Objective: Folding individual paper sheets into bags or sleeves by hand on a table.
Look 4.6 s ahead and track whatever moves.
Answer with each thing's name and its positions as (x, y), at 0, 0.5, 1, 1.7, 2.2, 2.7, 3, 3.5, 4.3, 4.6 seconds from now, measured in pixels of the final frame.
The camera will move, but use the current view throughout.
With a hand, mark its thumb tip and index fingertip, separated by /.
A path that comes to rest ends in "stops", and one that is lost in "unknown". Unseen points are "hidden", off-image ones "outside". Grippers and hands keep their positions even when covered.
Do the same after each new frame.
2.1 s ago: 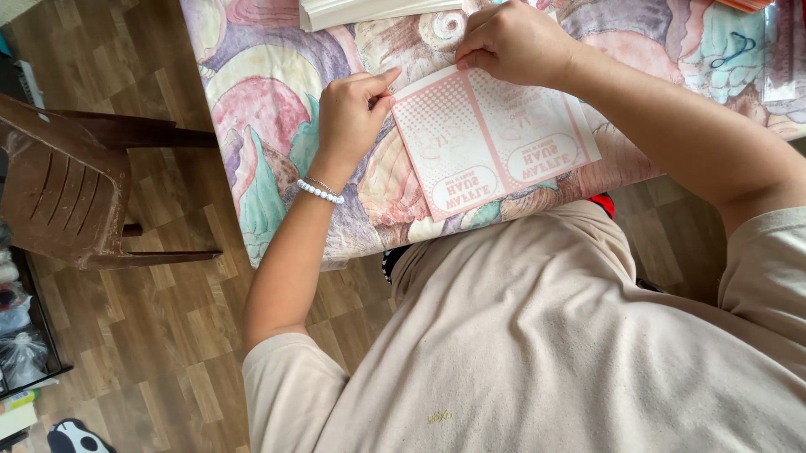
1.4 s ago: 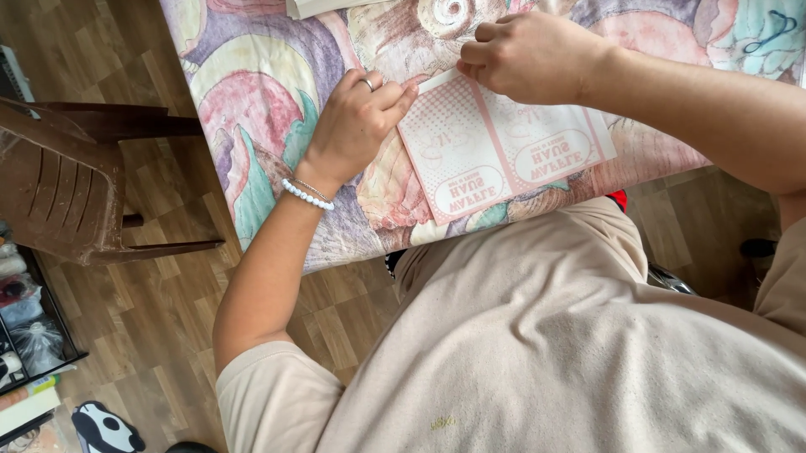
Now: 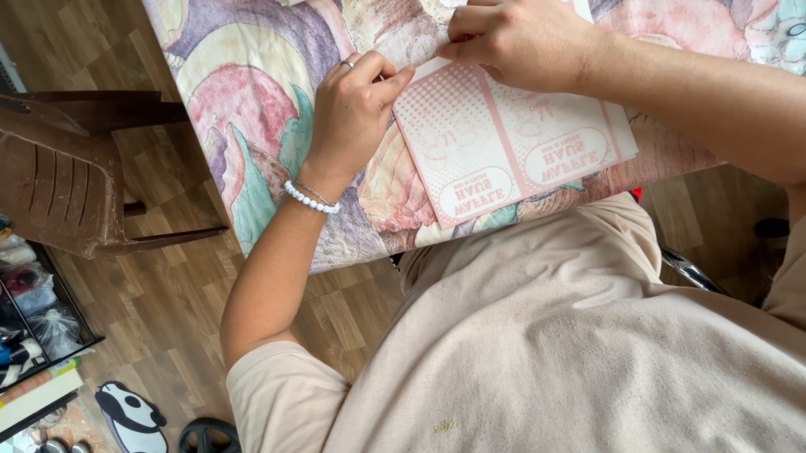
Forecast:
left hand: (404, 78)/(411, 75) (401, 83)/(408, 80) (404, 89)/(415, 76) (410, 83)/(397, 105) (405, 129)/(427, 97) (401, 141)/(413, 101) (403, 142)/(410, 98) (403, 137)/(420, 99) (419, 114)/(431, 66) (421, 115)/(444, 64)
right hand: (467, 42)/(443, 52) (466, 45)/(450, 56) (450, 68)/(465, 64) (440, 81)/(457, 79) (451, 85)/(460, 83) (459, 83)/(468, 87) (447, 90)/(448, 78) (442, 87)/(444, 78) (476, 62)/(490, 65) (476, 65)/(495, 65)

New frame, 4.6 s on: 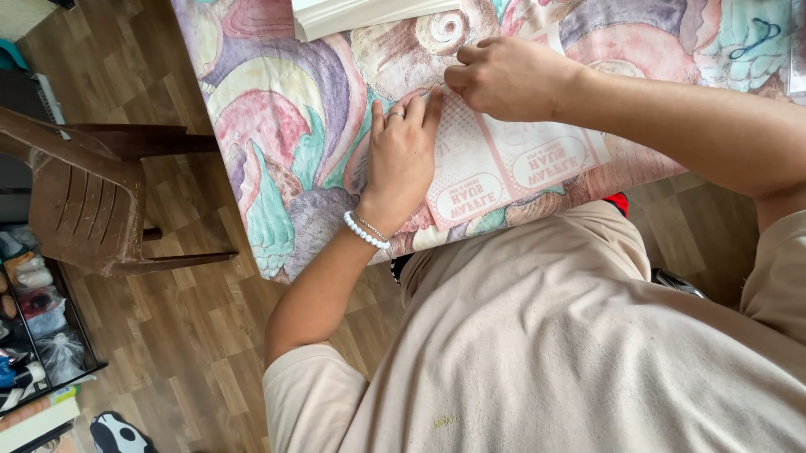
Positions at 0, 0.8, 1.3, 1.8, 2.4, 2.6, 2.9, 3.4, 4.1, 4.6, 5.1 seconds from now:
white and orange printed waffle paper sheet: (489, 133) (494, 137) (491, 139) (493, 141) (492, 143) (490, 143) (492, 141) (498, 135) (515, 27) (472, 97) (488, 180)
left hand: (419, 131)/(438, 87) (438, 123)/(459, 77) (435, 113)/(477, 66) (454, 111)/(486, 62) (459, 110)/(491, 60) (457, 109)/(491, 61) (453, 110)/(491, 61) (496, 85)/(491, 67) (428, 79)/(421, 74) (394, 138)/(408, 121) (410, 187)/(427, 206)
right hand: (466, 90)/(483, 90) (498, 64)/(516, 72) (513, 63)/(520, 68) (547, 45)/(547, 56) (541, 48)/(542, 57) (527, 62)/(517, 56) (532, 52)/(527, 40) (597, 27)/(561, 12) (576, 81)/outside (491, 97)/(518, 65) (431, 137)/(425, 51)

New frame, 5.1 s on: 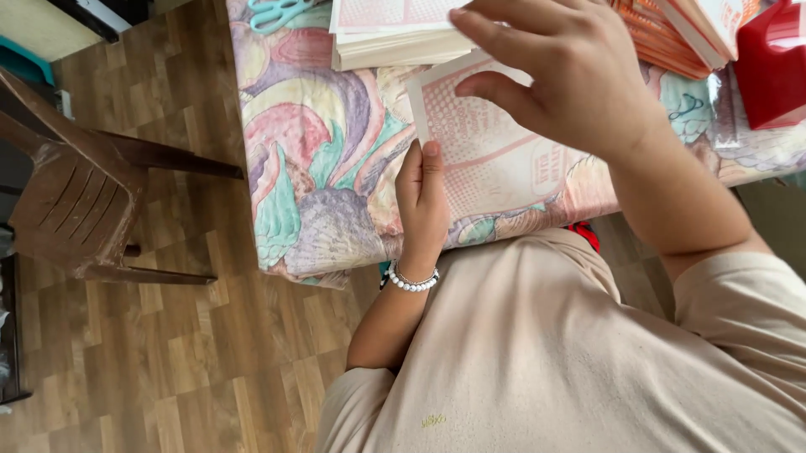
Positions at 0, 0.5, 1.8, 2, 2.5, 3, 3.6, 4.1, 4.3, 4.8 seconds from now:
white and orange printed waffle paper sheet: (494, 145) (507, 149) (520, 166) (512, 170) (500, 161) (501, 159) (499, 163) (504, 157) stops
left hand: (430, 144)/(441, 168) (436, 150)/(449, 165) (444, 169)/(455, 184) (448, 168)/(443, 158) (442, 167)/(429, 140) (442, 166)/(429, 138) (435, 154)/(425, 122) (418, 116)/(421, 106) (418, 118)/(421, 103) (418, 117)/(431, 100)
right hand: (462, 76)/(465, 14) (454, 88)/(442, 78) (434, 130)/(436, 97) (424, 113)/(428, 108) (422, 122)/(419, 116) (420, 121)/(428, 123) (435, 131)/(432, 130) (436, 108)/(422, 109) (437, 111)/(426, 112) (436, 117)/(426, 121)

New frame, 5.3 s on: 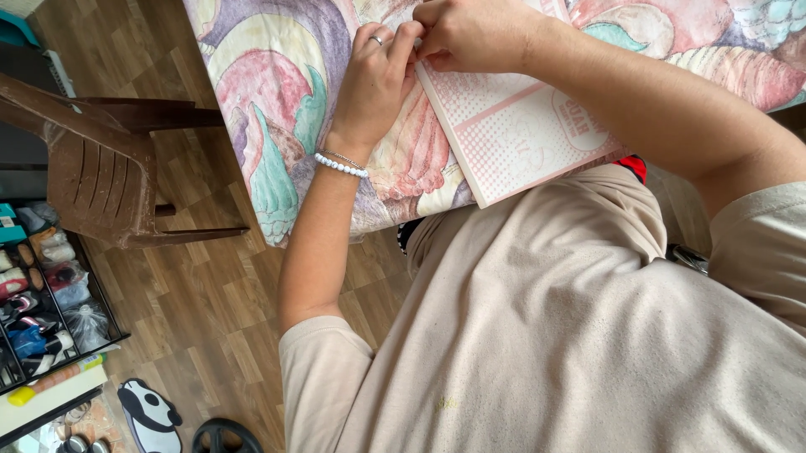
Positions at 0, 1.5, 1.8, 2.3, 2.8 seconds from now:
left hand: (406, 63)/(423, 35) (406, 96)/(421, 54) (415, 92)/(421, 62) (414, 85)/(429, 43) (424, 83)/(437, 44)
right hand: (433, 58)/(418, 60) (445, 42)/(464, 40) (450, 40)/(469, 43) (471, 36)/(486, 37) (499, 26)/(491, 27)

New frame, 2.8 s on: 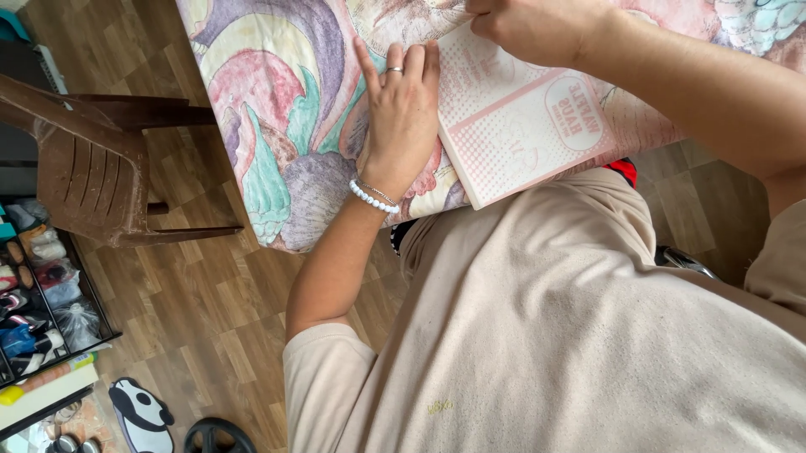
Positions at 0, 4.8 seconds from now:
left hand: (420, 80)/(433, 42) (456, 53)/(467, 12)

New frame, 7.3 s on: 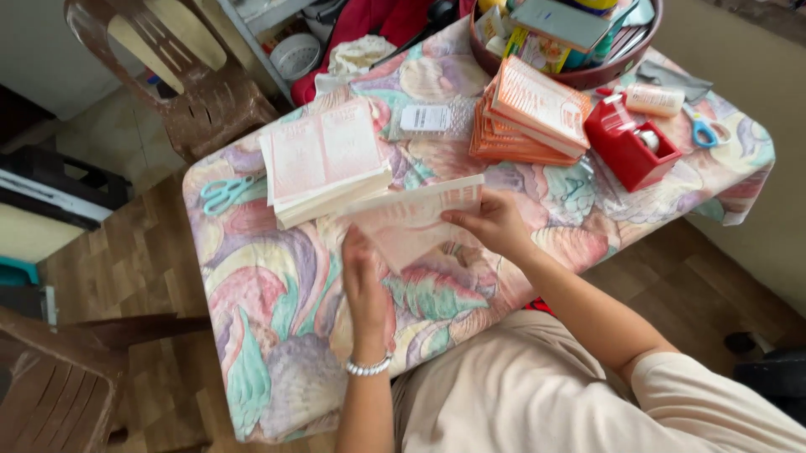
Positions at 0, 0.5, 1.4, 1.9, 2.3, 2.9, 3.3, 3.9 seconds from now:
white and orange printed waffle paper sheet: (413, 223) (423, 230) (439, 287) (419, 277) (421, 294) (426, 296) (413, 324) (431, 318)
left hand: (356, 251)/(352, 225) (367, 262)/(378, 262) (385, 254)/(395, 251) (396, 283)/(385, 288) (390, 281)/(382, 302) (389, 285)/(397, 284) (378, 279)/(392, 283) (384, 280)/(400, 289)
right hand: (441, 218)/(449, 205) (448, 219)/(454, 196) (425, 267)/(385, 185) (414, 271)/(415, 198) (428, 282)/(426, 263) (425, 275)/(436, 250) (466, 325)/(455, 312) (463, 309)/(476, 292)

